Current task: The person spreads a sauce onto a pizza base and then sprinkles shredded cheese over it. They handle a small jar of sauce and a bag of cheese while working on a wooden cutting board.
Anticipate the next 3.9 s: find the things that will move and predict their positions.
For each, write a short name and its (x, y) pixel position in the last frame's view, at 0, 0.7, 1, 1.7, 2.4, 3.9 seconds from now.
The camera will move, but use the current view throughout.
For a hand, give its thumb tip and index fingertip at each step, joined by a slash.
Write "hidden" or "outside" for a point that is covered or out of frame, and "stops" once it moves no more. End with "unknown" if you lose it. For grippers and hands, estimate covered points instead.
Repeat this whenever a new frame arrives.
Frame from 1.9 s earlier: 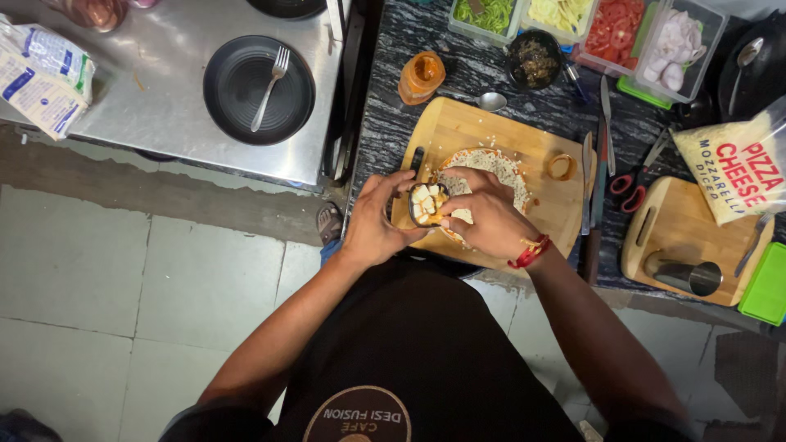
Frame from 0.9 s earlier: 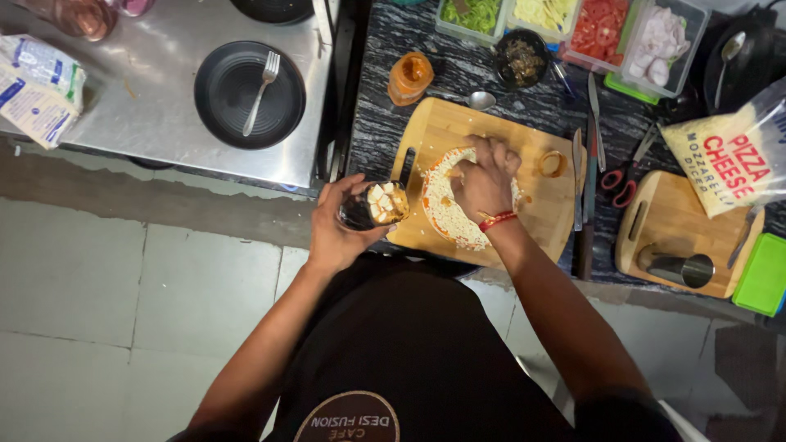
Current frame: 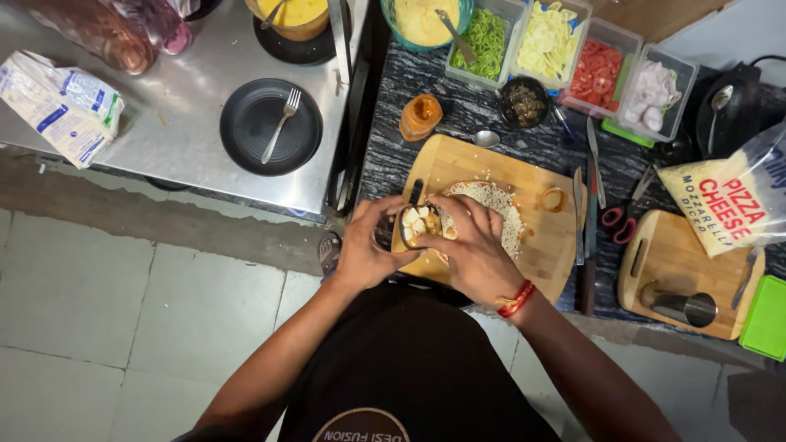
small glass bowl of paneer: (415, 225) (419, 225) (419, 226) (421, 226) (420, 228) (395, 229)
sauce-coated paneer cube: hidden hidden hidden (423, 240) (421, 242) (460, 248)
left hand: (418, 249)/(400, 197) (420, 251)/(403, 198) (422, 252)/(405, 199) (424, 251)/(407, 198) (425, 252)/(410, 200) (411, 247)/(381, 200)
right hand: (457, 260)/(423, 247) (454, 254)/(433, 241) (456, 258)/(431, 240) (446, 259)/(431, 239) (427, 251)/(430, 239) (473, 262)/(477, 251)

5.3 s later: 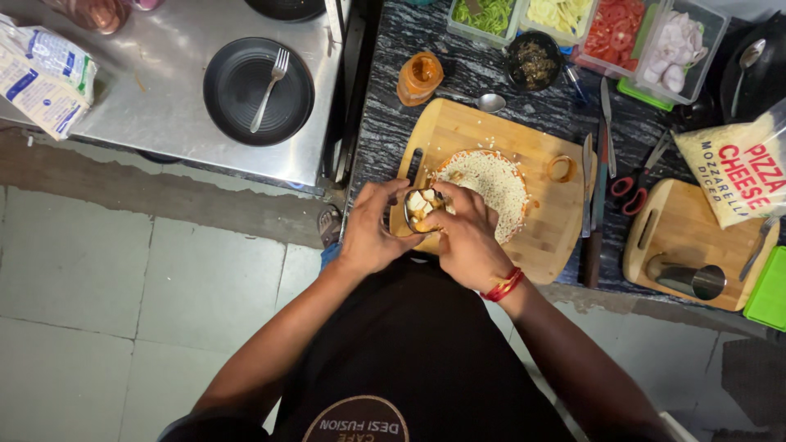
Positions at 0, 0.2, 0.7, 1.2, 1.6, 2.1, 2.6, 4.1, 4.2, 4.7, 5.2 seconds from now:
small glass bowl of paneer: (421, 209) (423, 207) (422, 208) (423, 210) (420, 210) (386, 206) (396, 209) (430, 212) (431, 213) (434, 215) (416, 208)
sauce-coated paneer cube: hidden hidden hidden (420, 226) (431, 223) (503, 235) (498, 232) hidden hidden hidden (491, 231)
sauce-coated paneer cube: hidden hidden hidden hidden hidden hidden hidden hidden (428, 229) (428, 231) (503, 215)
left hand: (422, 236)/(408, 181) (422, 236)/(408, 180) (421, 235)/(407, 180) (427, 236)/(409, 181) (423, 237)/(408, 180) (399, 227)/(369, 175) (408, 228)/(378, 176) (428, 240)/(417, 183) (428, 241)/(417, 183) (433, 242)/(420, 183) (417, 234)/(399, 177)
right hand: (446, 246)/(426, 230) (446, 249)/(418, 221) (446, 250)/(420, 219) (425, 240)/(424, 224) (444, 228)/(436, 224) (511, 244)/(513, 235) (507, 234)/(514, 229) (458, 255)/(434, 227) (457, 249)/(432, 227) (435, 244)/(436, 229) (513, 230)/(506, 225)

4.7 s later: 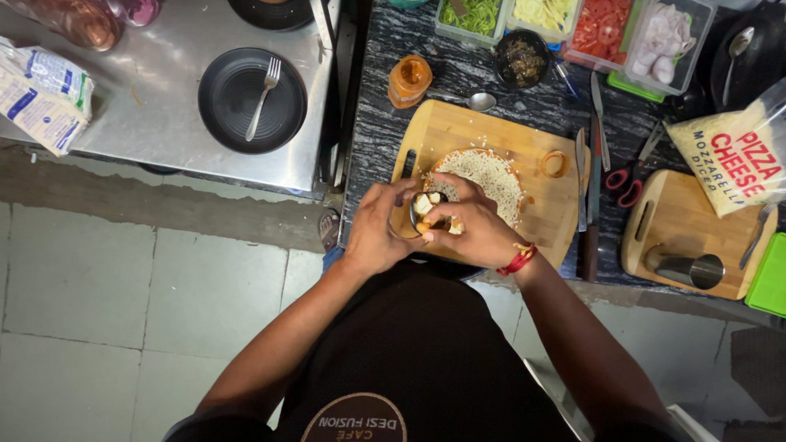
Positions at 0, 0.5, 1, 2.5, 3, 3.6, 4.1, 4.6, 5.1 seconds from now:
small glass bowl of paneer: (427, 211) (410, 205) (394, 203) (422, 207) (427, 208) stops
sauce-coated paneer cube: (424, 227) (497, 207) (503, 202) hidden hidden hidden hidden hidden hidden
left hand: (428, 238)/(412, 180) (412, 231)/(390, 176) (403, 225)/(372, 171) (422, 233)/(405, 173) (424, 237)/(407, 175) stops
right hand: (431, 241)/(431, 225) (508, 222)/(502, 217) (504, 204)/(507, 199) (482, 237)/(457, 218) (463, 243)/(431, 223) (469, 244)/(437, 219) (464, 250)/(430, 226) (459, 245)/(427, 228) (459, 250)/(427, 221)

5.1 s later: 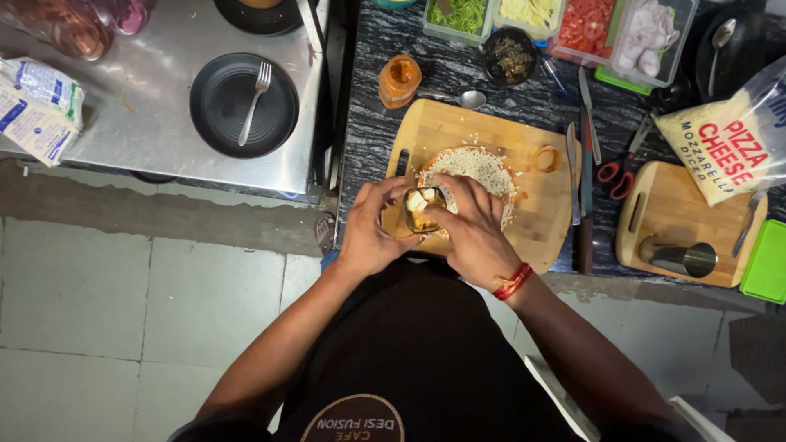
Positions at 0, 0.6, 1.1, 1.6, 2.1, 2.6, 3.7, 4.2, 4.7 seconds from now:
small glass bowl of paneer: (422, 209) (423, 210) (422, 211) (428, 211) (389, 205) (385, 204) (424, 205) (423, 207) (385, 209)
sauce-coated paneer cube: hidden (419, 227) (423, 220) (423, 225) (501, 183) (493, 172) hidden (496, 174) hidden
sauce-coated paneer cube: hidden hidden hidden hidden hidden hidden hidden (423, 229) (492, 169)
left hand: (421, 236)/(401, 177) (420, 235)/(404, 175) (420, 239)/(404, 176) (419, 239)/(418, 185) (394, 225)/(365, 172) (388, 226)/(354, 175) (419, 232)/(401, 170) (419, 232)/(405, 173) (394, 231)/(361, 175)
right hand: (455, 246)/(422, 218) (439, 241)/(427, 225) (439, 228)/(429, 221) (424, 229)/(423, 218) (515, 186)/(499, 178) (498, 174)/(502, 170) (454, 235)/(423, 216) (428, 237)/(426, 224) (500, 174)/(493, 168)

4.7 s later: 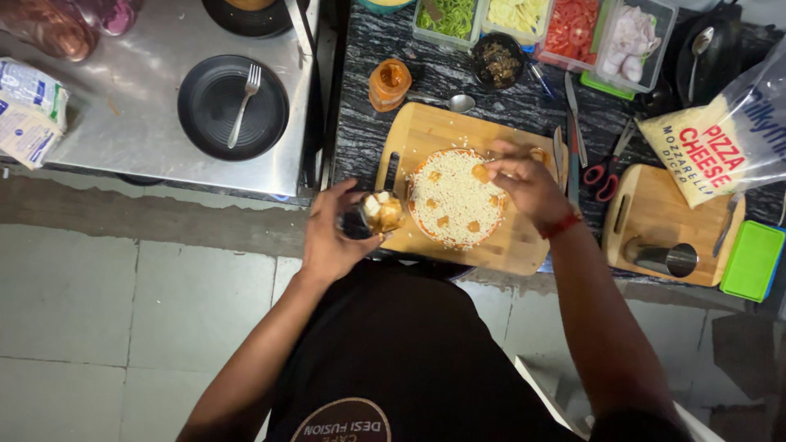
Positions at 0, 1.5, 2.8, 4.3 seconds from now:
small glass bowl of paneer: (376, 214) (405, 209) stops
sauce-coated paneer cube: (481, 173) (453, 165) stops
sauce-coated paneer cube: hidden hidden (406, 223) (419, 208)
left hand: (385, 236)/(352, 181) (402, 236)/(379, 179) stops
right hand: (489, 178)/(483, 171) (434, 238)/(406, 223) (437, 230)/(408, 221) (429, 208)/(428, 202)

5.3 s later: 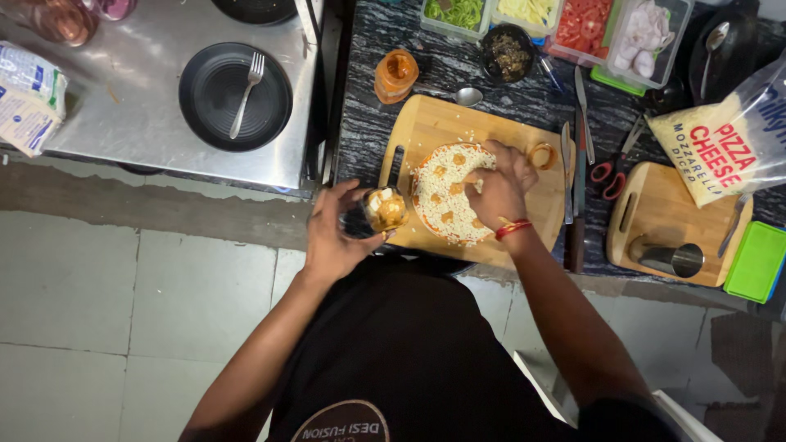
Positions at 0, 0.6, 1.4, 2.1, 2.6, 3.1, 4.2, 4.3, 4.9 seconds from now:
small glass bowl of paneer: (382, 210) (418, 205) (417, 211) (385, 207) (397, 205) (412, 209) (424, 215) (423, 215) (414, 212)
sauce-coated paneer cube: hidden hidden (419, 228) (522, 202) (481, 205) (484, 202) hidden hidden hidden
sauce-coated paneer cube: hidden hidden hidden hidden hidden hidden (434, 226) (435, 228) (477, 189)
left hand: (390, 232)/(354, 181) (409, 234)/(393, 174) (414, 238)/(398, 180) (388, 227)/(357, 175) (400, 226)/(369, 173) (414, 232)/(390, 175) (417, 240)/(403, 183) (417, 240)/(403, 183) (414, 234)/(390, 179)
right hand: (467, 189)/(467, 185) (448, 231)/(413, 220) (433, 234)/(422, 228) (536, 214)/(530, 205) (490, 209)/(494, 205) (508, 212)/(495, 202) (460, 237)/(436, 225) (456, 239)/(438, 225) (483, 195)/(480, 191)

